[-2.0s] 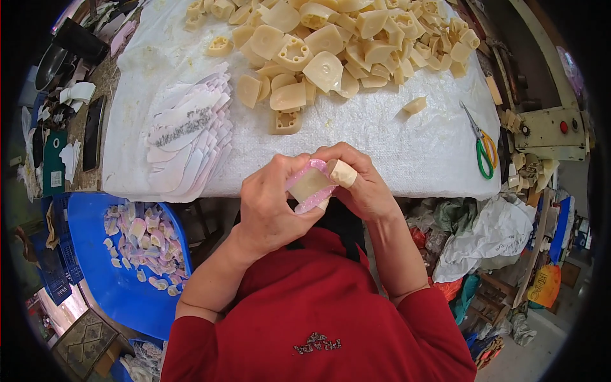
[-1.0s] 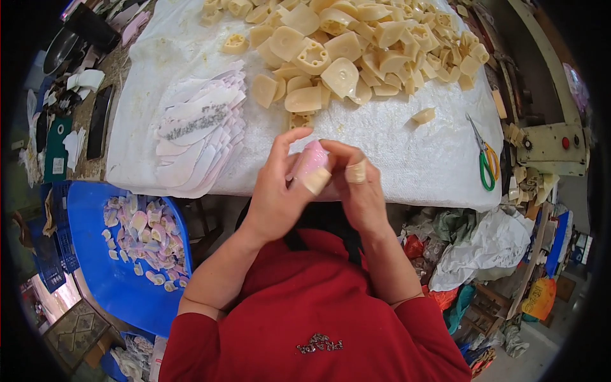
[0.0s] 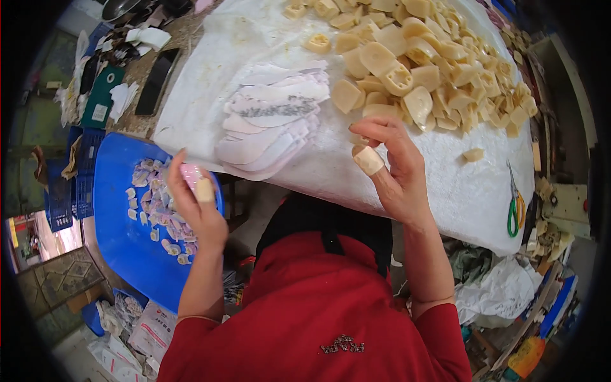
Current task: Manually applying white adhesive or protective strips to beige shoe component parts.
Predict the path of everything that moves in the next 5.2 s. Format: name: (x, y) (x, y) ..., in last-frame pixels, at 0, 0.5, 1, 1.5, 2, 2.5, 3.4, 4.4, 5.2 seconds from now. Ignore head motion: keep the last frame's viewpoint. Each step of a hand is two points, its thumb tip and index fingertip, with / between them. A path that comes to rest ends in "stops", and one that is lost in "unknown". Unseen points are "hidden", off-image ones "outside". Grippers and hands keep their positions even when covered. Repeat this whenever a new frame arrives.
white-backed lilac strip with grey smudges: (276, 108) (276, 108) (294, 122) (347, 159) (353, 161) (356, 166) (358, 174) hidden (380, 177)
beige plastic heel block: (473, 155) (473, 155) (473, 155) (473, 155) (466, 162) (384, 193) (379, 179) (381, 207) (375, 192)
left hand: (200, 176)/(186, 154) (189, 160)/(177, 140) (261, 108)/(262, 76) (351, 157)/(372, 151) (350, 158)/(371, 152) (351, 169)/(376, 181) (353, 175)/(361, 167) (378, 199)/(375, 192) (364, 197)/(367, 196)
right hand: (354, 159)/(354, 130) (298, 116)/(283, 103) (340, 135)/(325, 125) (471, 162)/(472, 161) (463, 168)/(468, 152) (385, 193)/(402, 185) (389, 197)/(388, 181) (384, 211)/(377, 198) (395, 207)/(394, 193)

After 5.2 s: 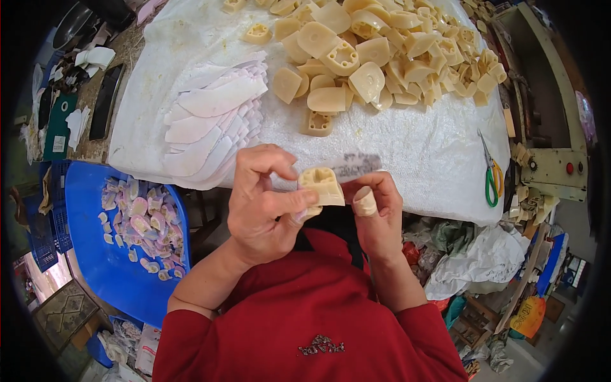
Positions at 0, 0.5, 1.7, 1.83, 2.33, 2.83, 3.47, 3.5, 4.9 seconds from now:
white-backed lilac strip with grey smudges: (333, 166) (342, 185) (322, 180) (321, 178) (326, 179) (332, 181) (331, 205) (330, 207) (333, 213)
beige plastic heel block: (321, 187) (341, 188) (336, 181) (336, 181) (342, 199) (348, 178) (341, 217) (340, 220) (332, 220)
left hand: (313, 194)/(312, 193) (325, 201)/(329, 202) (330, 183)/(324, 175) (330, 180)/(323, 174) (337, 192)/(329, 181) (324, 205)/(335, 162) (318, 214)/(333, 153) (319, 217)/(329, 150) (343, 240)/(323, 181)
right hand: (352, 197)/(350, 182) (365, 188)/(342, 178) (346, 183)/(341, 169) (336, 175)/(339, 168) (343, 189)/(350, 175) (343, 199)/(359, 154) (346, 188)/(330, 179) (346, 188)/(328, 185) (338, 227)/(339, 202)

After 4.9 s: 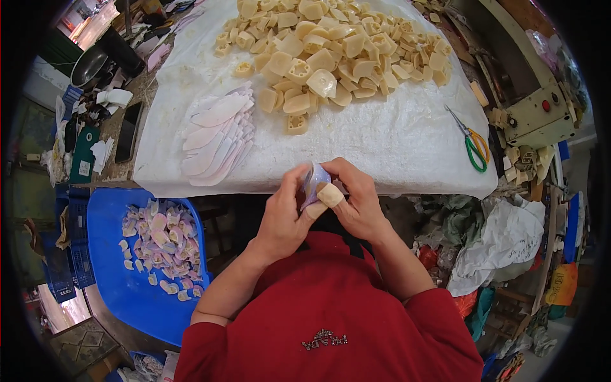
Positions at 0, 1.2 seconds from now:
white-backed lilac strip with grey smudges: (314, 182) (326, 179)
left hand: (328, 205)/(305, 163) (331, 190)/(311, 168)
right hand: (317, 188)/(317, 172) (334, 158)/(316, 159)

